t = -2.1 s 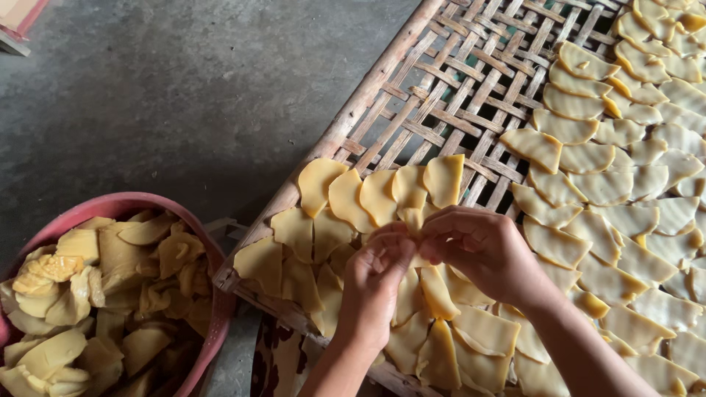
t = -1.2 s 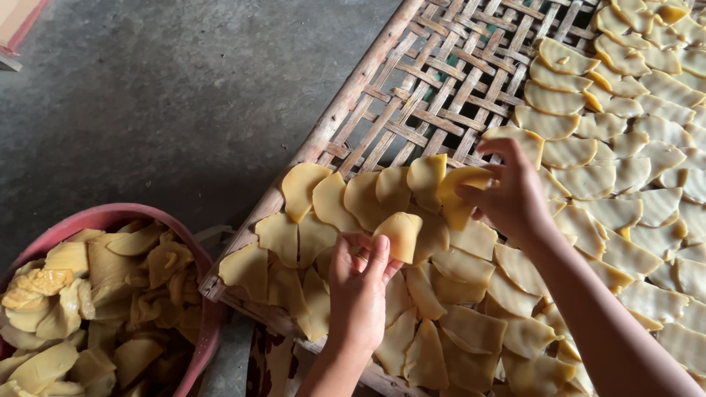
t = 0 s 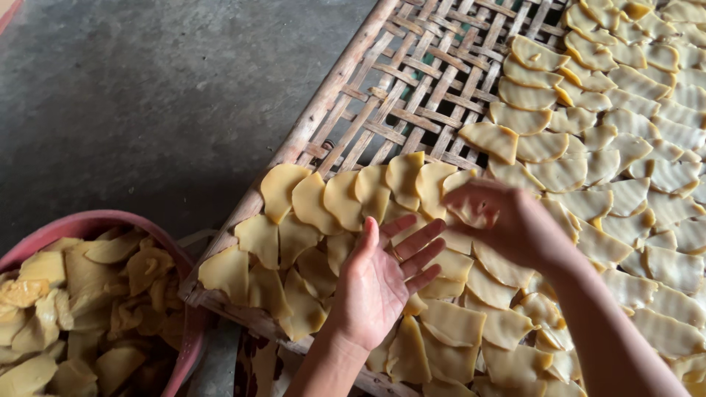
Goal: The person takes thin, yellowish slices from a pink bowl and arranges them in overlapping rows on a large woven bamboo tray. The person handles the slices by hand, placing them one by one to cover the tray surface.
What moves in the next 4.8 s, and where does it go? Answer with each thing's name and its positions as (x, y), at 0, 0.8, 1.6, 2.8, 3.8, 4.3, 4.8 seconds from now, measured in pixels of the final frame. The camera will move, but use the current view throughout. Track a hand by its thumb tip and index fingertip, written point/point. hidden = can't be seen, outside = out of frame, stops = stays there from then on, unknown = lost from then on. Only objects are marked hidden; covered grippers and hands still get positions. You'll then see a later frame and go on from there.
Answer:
small bunch of yellow slices: hidden hidden (157, 345) (286, 250) (295, 254) (311, 245) (316, 246)
narrow yellow slice: hidden hidden hidden hidden hidden (322, 229) (314, 196)
left hand: (366, 220)/(414, 221) (97, 354)/(121, 326) (138, 386)/(135, 358) (288, 278)/(289, 257) (307, 269)/(300, 249) (306, 264)/(305, 244) (302, 266)/(303, 251)
right hand: (449, 231)/(446, 206) (177, 295)/(155, 299) (185, 328)/(159, 318) (302, 279)/(309, 231) (310, 263)/(314, 238) (342, 230)/(336, 225) (334, 183)/(335, 169)

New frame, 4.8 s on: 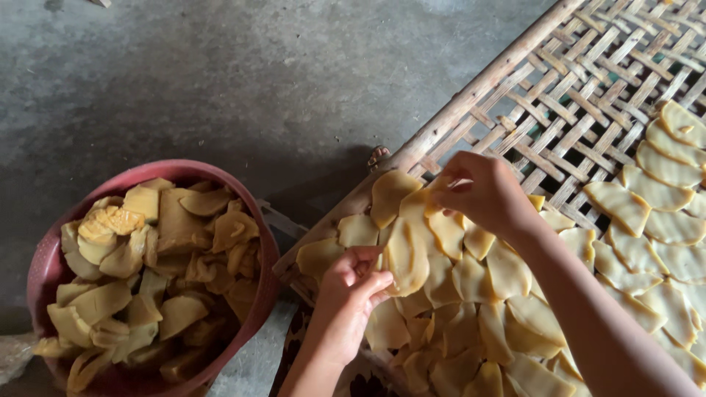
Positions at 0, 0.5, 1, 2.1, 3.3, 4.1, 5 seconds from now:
small bunch of yellow slices: (405, 256) (398, 231) (427, 254) (412, 237) (417, 222) (422, 214) (420, 215)
narrow yellow slice: (417, 205) (417, 174) stops
small yellow slice: hidden hidden (446, 213) (433, 180) stops
oval yellow slice: hidden hidden hidden (417, 222) (437, 153) (434, 141) (434, 141)
thin yellow slice: hidden hidden hidden hidden hidden (429, 206) (455, 177)
left hand: (389, 273)/(387, 255) (388, 250)/(378, 227) (414, 265)/(409, 246) (411, 240)/(413, 231) (400, 218)/(406, 214) (416, 219)/(420, 207) (417, 213)/(410, 213)
right hand: (434, 196)/(438, 182) (415, 205)/(423, 185) (462, 209)/(461, 207) (421, 241)/(427, 222) (443, 158)/(471, 135) (435, 214)/(438, 200) (468, 170)/(463, 163)

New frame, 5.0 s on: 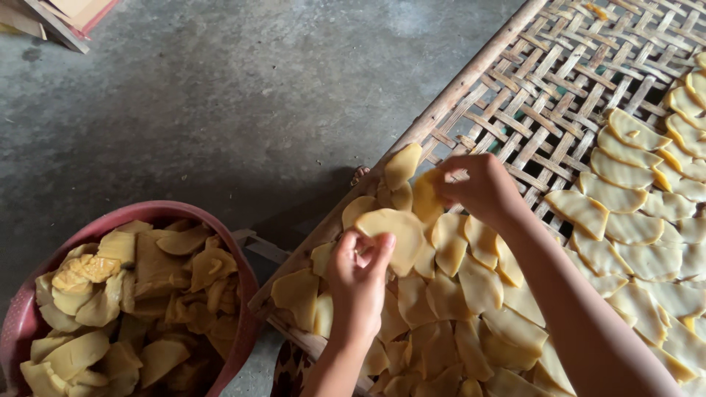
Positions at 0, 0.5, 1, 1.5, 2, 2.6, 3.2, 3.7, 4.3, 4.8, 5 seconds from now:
small bunch of yellow slices: (395, 237) (401, 236) (422, 247) (408, 239) (418, 242) (450, 247) (450, 241) (467, 248) (482, 248) (465, 231) (445, 235)
thin yellow slice: (428, 195) (419, 184) stops
thin yellow slice: hidden hidden (422, 242) (431, 233) (442, 192) (449, 192) stops
pointed yellow slice: hidden hidden hidden hidden hidden (449, 243) (480, 191) (491, 192) stops
thin yellow slice: hidden hidden hidden hidden hidden hidden hidden hidden (492, 244) (519, 217) (545, 208)
left hand: (391, 236)/(386, 237) (394, 247)/(399, 238) (411, 245)/(413, 235) (403, 232)/(404, 234) (403, 241)/(406, 237) (426, 238)/(435, 241) (418, 236)/(421, 239) (451, 250)/(452, 229) (454, 243)/(462, 229) (431, 233)/(433, 226) (407, 227)/(405, 218)
right hand: (440, 187)/(435, 181) (400, 252)/(412, 214) (431, 237)/(425, 221) (435, 237)/(434, 217) (442, 203)/(449, 183) (452, 242)/(447, 226) (483, 183)/(495, 165) (457, 251)/(463, 234) (478, 241)/(475, 230) (533, 211)/(527, 202) (547, 201)/(544, 189)

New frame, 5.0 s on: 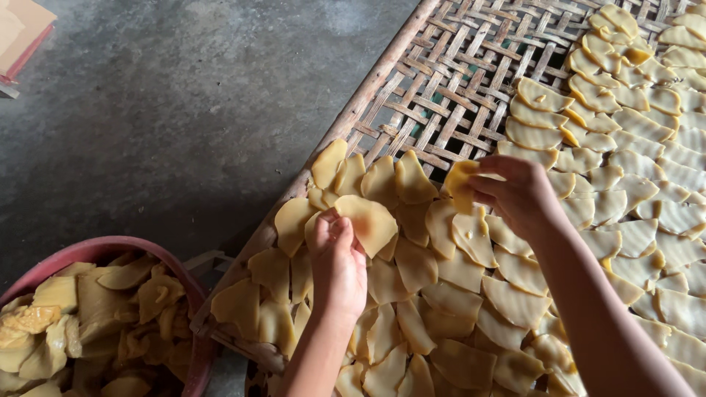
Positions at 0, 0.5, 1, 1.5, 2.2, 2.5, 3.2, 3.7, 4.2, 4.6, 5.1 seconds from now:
woven bamboo tray: (496, 176) (496, 176) (496, 176) (496, 176) (567, 225) (586, 235) (577, 227) (633, 237) (633, 233) (575, 201) (546, 187)
small bunch of yellow slices: (367, 224) (453, 207) (508, 202) (534, 209) stops
thin yellow slice: (461, 184) (470, 180) (493, 196) stops
left hand: (347, 222)/(344, 213) (438, 203)/(432, 189) (459, 185)/(457, 175) (351, 196)/(343, 184) (336, 195)/(350, 201) (337, 213)/(354, 225) (343, 212)/(364, 217) (425, 257)/(452, 263) (498, 348)/(518, 350) (450, 309)/(461, 305) (479, 384)/(482, 376)
right hand: (476, 177)/(473, 166) (475, 184)/(467, 173) (502, 199)/(498, 182) (434, 240)/(442, 219) (473, 300)/(475, 283) (642, 396)/(630, 386) outside outside outside outside outside

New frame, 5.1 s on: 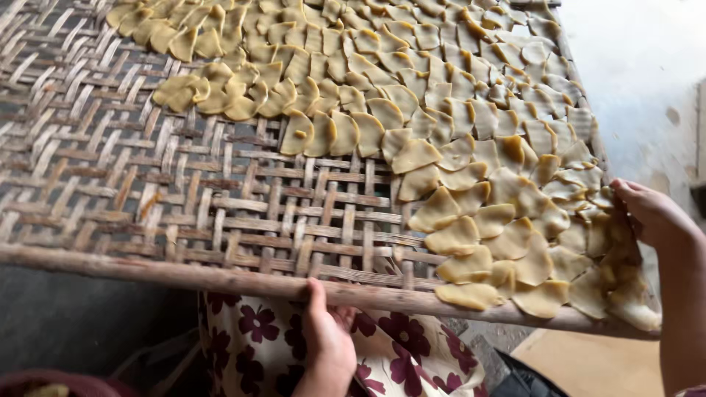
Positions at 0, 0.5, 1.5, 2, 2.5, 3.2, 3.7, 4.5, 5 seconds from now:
woven bamboo tray: (303, 121) (265, 137) (153, 133) stops
thick stack of yellow slices: hidden hidden outside outside outside outside outside (59, 265) (194, 195)
left hand: (310, 280)/(326, 277) (314, 287)/(329, 293) outside outside outside outside outside (31, 286)/(33, 289) (100, 218)/(116, 204)
right hand: (617, 184)/(605, 188) (421, 150)/(437, 115) outside (24, 386)/outside outside outside outside (61, 254)/(52, 232) (202, 174)/(205, 163)

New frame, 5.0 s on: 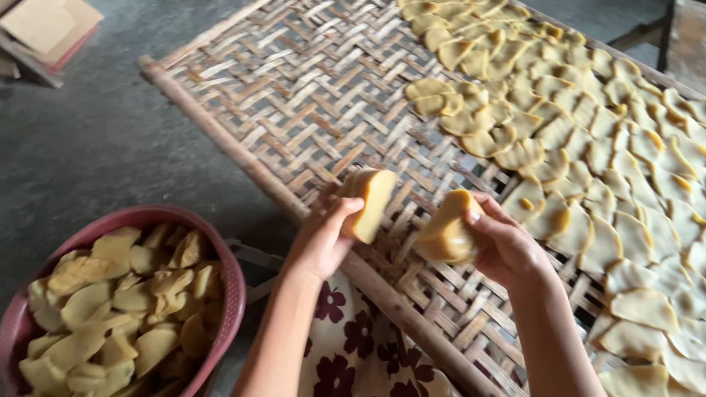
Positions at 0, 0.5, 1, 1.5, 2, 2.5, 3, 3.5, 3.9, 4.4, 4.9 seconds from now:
wedge-shaped stack of yellow slices: (368, 203) (391, 200) stops
thick stack of yellow slices: (450, 229) (452, 243) (431, 248) (425, 282) (419, 281) (414, 269) (388, 246) (359, 265) (425, 298) (434, 298) (375, 266)
long yellow slice: hidden hidden hidden hidden hidden (459, 258) (473, 253) (424, 274) (442, 262) stops
rounded yellow slice: hidden hidden hidden hidden hidden hidden hidden hidden hidden (453, 302) (480, 288)
left hand: (363, 201)/(366, 187) (421, 254)/(386, 218) (436, 290)/(404, 242) (435, 288)/(408, 257) (433, 283)/(407, 261) (418, 267)/(406, 247) (383, 242)/(359, 217) (351, 255)/(331, 233) (440, 296)/(408, 264) (446, 297)/(426, 265) (368, 256)/(348, 238)
right hand: (473, 216)/(463, 197) (474, 249)/(484, 224) (456, 279)/(460, 225) (450, 275)/(450, 265) (443, 284)/(440, 272) (462, 253)/(447, 253) (481, 250)/(496, 224) (421, 276)/(456, 216) (438, 313)/(443, 301) (453, 313)/(456, 307) (500, 279)/(501, 254)

